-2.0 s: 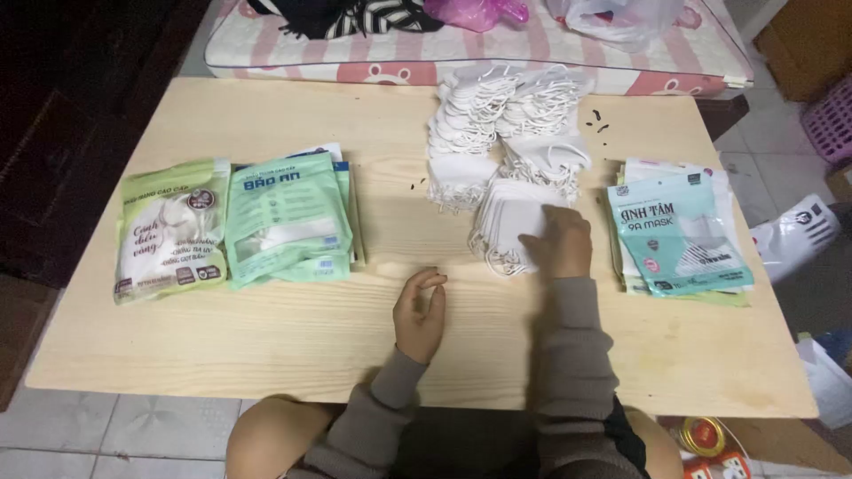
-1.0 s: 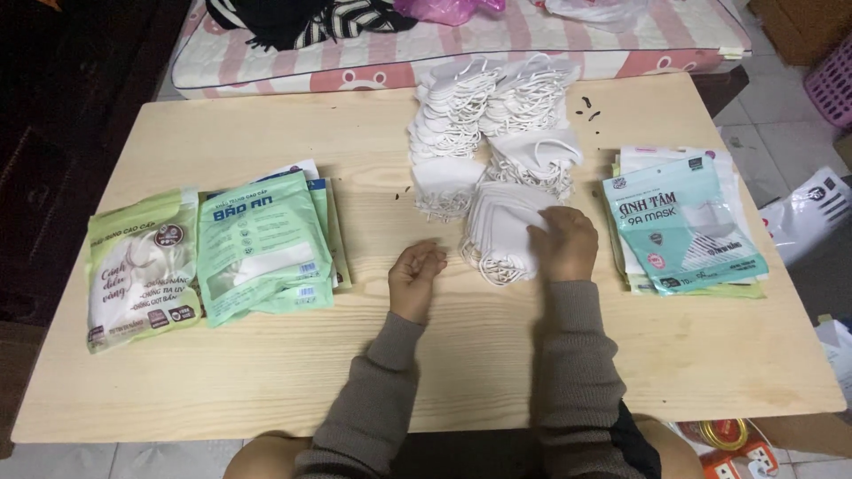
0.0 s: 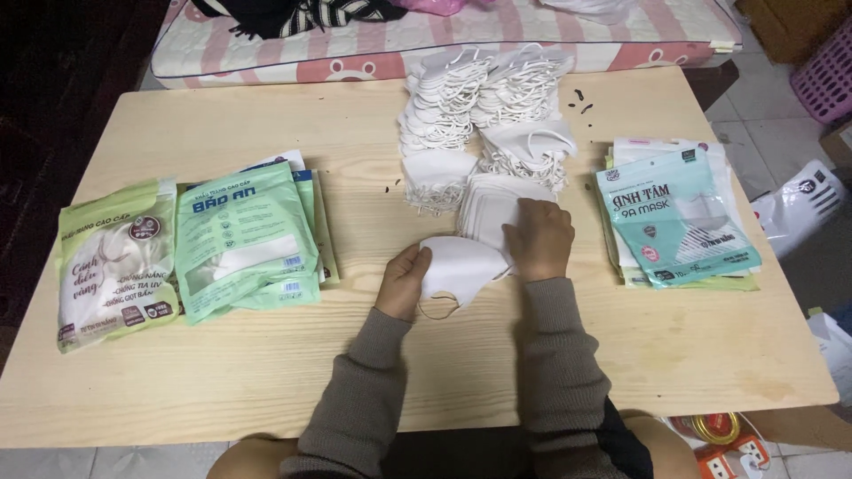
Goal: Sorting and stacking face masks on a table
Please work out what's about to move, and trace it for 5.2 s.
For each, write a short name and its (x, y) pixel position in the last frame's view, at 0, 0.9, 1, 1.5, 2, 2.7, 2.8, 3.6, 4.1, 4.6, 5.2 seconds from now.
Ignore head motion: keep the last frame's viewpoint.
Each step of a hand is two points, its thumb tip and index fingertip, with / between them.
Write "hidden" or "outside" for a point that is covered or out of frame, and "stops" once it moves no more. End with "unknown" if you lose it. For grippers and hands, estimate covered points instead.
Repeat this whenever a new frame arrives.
white face mask: (503, 217) (504, 217) (505, 217) (498, 249) (464, 279) (460, 279) (460, 279) (449, 276) (446, 268) hidden hidden
white face mask: hidden hidden hidden hidden (515, 216) (515, 216) (515, 216) (506, 218) (507, 227) (471, 275) (459, 278)
left hand: (429, 247)/(440, 240) (426, 247)/(437, 241) (427, 247)/(436, 242) (421, 247)/(428, 242) (426, 245)/(434, 241) (437, 250)/(442, 243) (435, 250)/(441, 245) (429, 250)/(435, 243) (412, 246)/(418, 238) (420, 251)/(427, 244) (422, 249)/(434, 245)
right hand: (509, 229)/(522, 202) (508, 230)/(523, 213) (508, 226)/(519, 217) (499, 243)/(505, 215) (450, 269)/(455, 252) (447, 265)/(456, 252) (446, 267)/(454, 253) (510, 222)/(520, 207) (524, 211)/(540, 200) (475, 243)/(484, 226) (460, 248)/(465, 239)

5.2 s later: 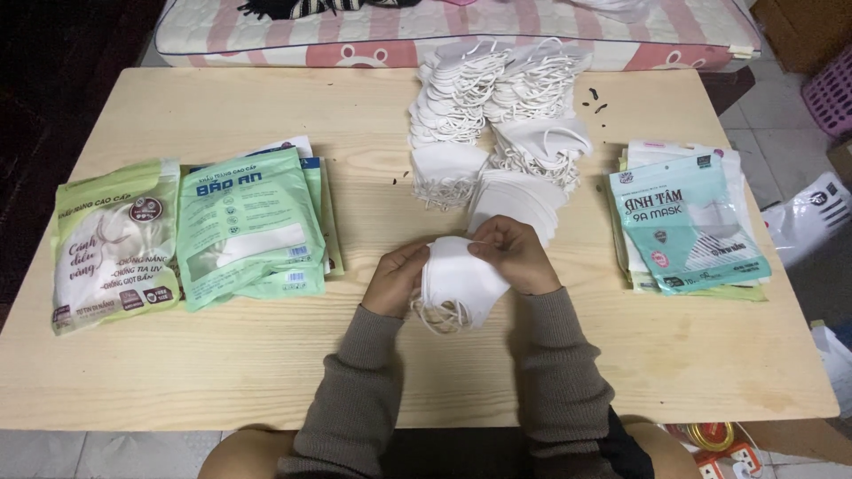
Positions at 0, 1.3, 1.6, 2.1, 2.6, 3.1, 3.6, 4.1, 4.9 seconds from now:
white face mask: (516, 205) (516, 205) (516, 205) (516, 205) (505, 216) (513, 242) (457, 276) stops
right hand: (468, 246)/(473, 238) (461, 252)/(467, 244) (458, 252)/(465, 243) (513, 229)/(537, 199) (511, 229)/(523, 214) (517, 230)/(532, 193) (452, 261)/(460, 249) (446, 259)/(455, 248) (525, 211)/(528, 210)

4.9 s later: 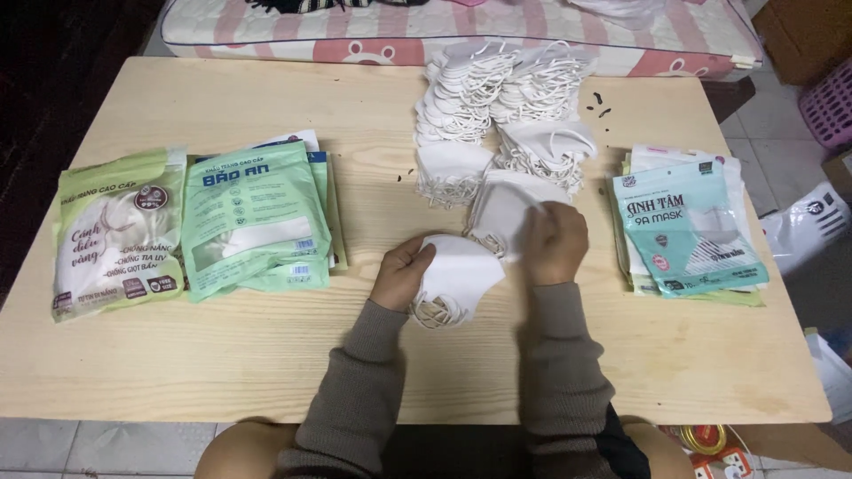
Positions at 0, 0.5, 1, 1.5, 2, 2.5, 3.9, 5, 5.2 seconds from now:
white face mask: (511, 214) (463, 269) (455, 271) (461, 269) (460, 268) hidden hidden hidden hidden
white face mask: hidden (517, 207) (517, 207) (517, 207) (531, 201) (462, 268) (463, 268) hidden hidden
white face mask: hidden hidden hidden hidden hidden (519, 202) (509, 216) (463, 257) (458, 256)
left hand: (435, 244)/(440, 232) (429, 241)/(439, 231) (427, 241)/(439, 237) (435, 243)/(441, 229) (432, 241)/(438, 229) (427, 239)/(435, 230) (430, 242)/(431, 225) (416, 233)/(427, 227) (419, 234)/(429, 226)
right hand: (530, 212)/(532, 211) (467, 241)/(472, 236) (459, 244)/(465, 241) (511, 224)/(535, 195) (559, 204)/(564, 202) (469, 244)/(470, 239) (515, 220)/(529, 213) (463, 242)/(473, 233) (460, 239)/(472, 228)

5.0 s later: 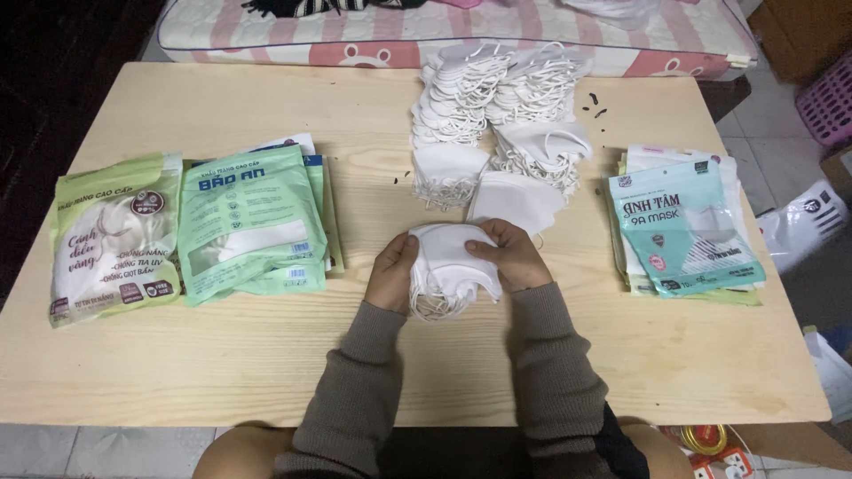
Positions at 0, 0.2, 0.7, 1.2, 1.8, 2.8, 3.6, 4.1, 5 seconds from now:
white face mask: (516, 202) (516, 202) (516, 202) (504, 209) (481, 240) (473, 246) (460, 265) hidden hidden
white face mask: hidden hidden hidden hidden hidden (508, 200) (508, 200) (513, 228) (460, 267)
left hand: (412, 235)/(423, 229) (415, 236)/(425, 227) (428, 243)/(428, 226) (423, 244)/(415, 218) (423, 245)/(431, 233) (419, 237)/(429, 240) (423, 242)/(430, 241) (417, 243)/(423, 242) (426, 244)/(433, 241)
right hand: (458, 243)/(468, 234) (455, 240)/(467, 229) (467, 228)/(474, 223) (523, 224)/(542, 198) (500, 227)/(513, 207) (493, 216)/(494, 208) (515, 223)/(542, 195) (538, 206)/(544, 205) (521, 210)/(530, 203)

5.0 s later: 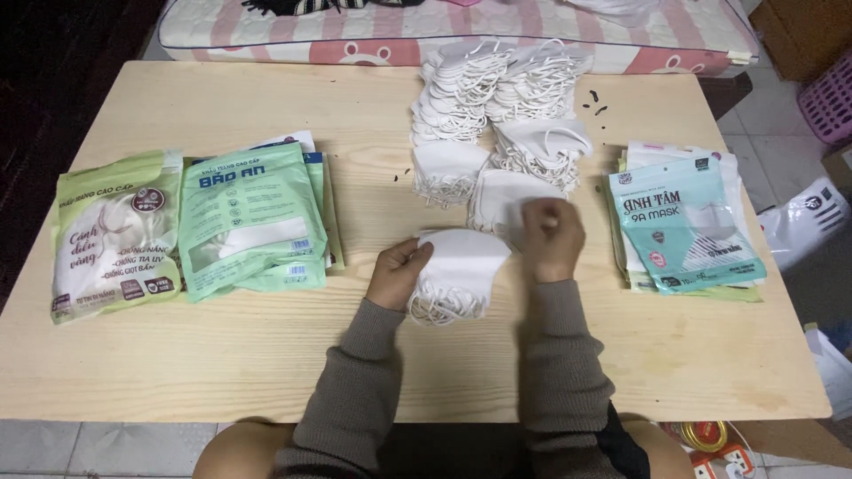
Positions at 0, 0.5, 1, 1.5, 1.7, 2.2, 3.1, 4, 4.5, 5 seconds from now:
white face mask: (507, 201) (508, 205) (508, 207) (473, 250) (461, 255) (457, 254) (458, 261) hidden hidden hidden
white face mask: hidden hidden hidden (513, 192) (513, 192) (513, 192) (524, 201) (454, 254) stops
left hand: (428, 243)/(435, 239) (428, 242)/(433, 238) (426, 244)/(432, 242) (425, 240)/(430, 233) (420, 238)/(430, 231) (421, 238)/(425, 228) (422, 242)/(429, 231) (408, 234)/(422, 228) (421, 238)/(424, 227) (425, 250)/(412, 215)
right hand: (523, 208)/(532, 201) (539, 211)/(555, 194) (541, 204)/(543, 204) (499, 225)/(503, 216) (490, 228)/(493, 224) (499, 213)/(497, 212) (565, 194)/(580, 195) (482, 232)/(487, 228) (520, 207)/(540, 189) (543, 204)/(553, 197)

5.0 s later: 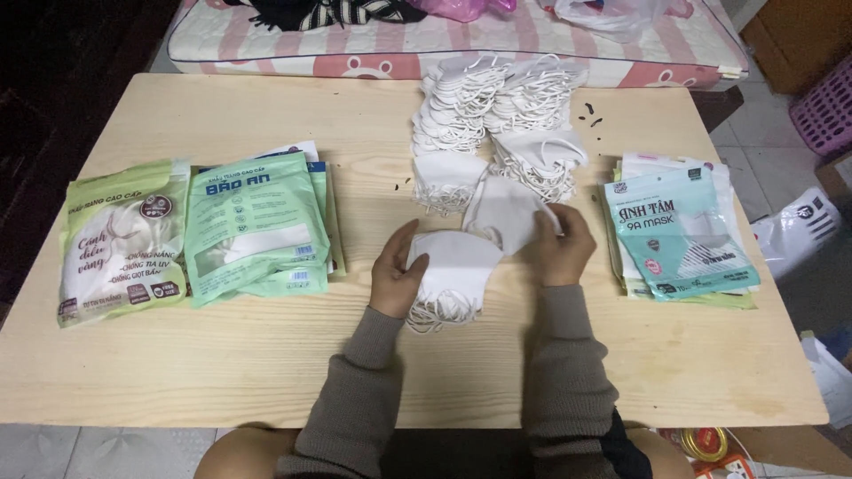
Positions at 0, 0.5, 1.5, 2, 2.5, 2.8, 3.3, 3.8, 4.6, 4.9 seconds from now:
white face mask: (509, 213) (490, 239) (460, 264) (454, 267) (456, 267) (456, 263) hidden hidden hidden hidden
white face mask: hidden hidden (499, 211) (499, 211) (499, 211) (493, 216) (466, 260) (443, 245) (444, 258) (450, 267)
left hand: (425, 257)/(413, 223) (423, 245)/(429, 236) (420, 245)/(427, 248) (411, 240)/(426, 250) (425, 252)/(423, 249) (421, 249)/(427, 241) (419, 247)/(427, 239) (402, 238)/(405, 227) (402, 240)/(408, 231) (414, 247)/(421, 238)
right hand: (541, 213)/(550, 206) (519, 222)/(529, 213) (492, 248)/(498, 243) (484, 249)/(490, 242) (518, 222)/(537, 204) (519, 223)/(527, 218) (492, 244)/(494, 239) (491, 225)/(488, 224) (527, 232)/(547, 193) (533, 225)/(546, 197)

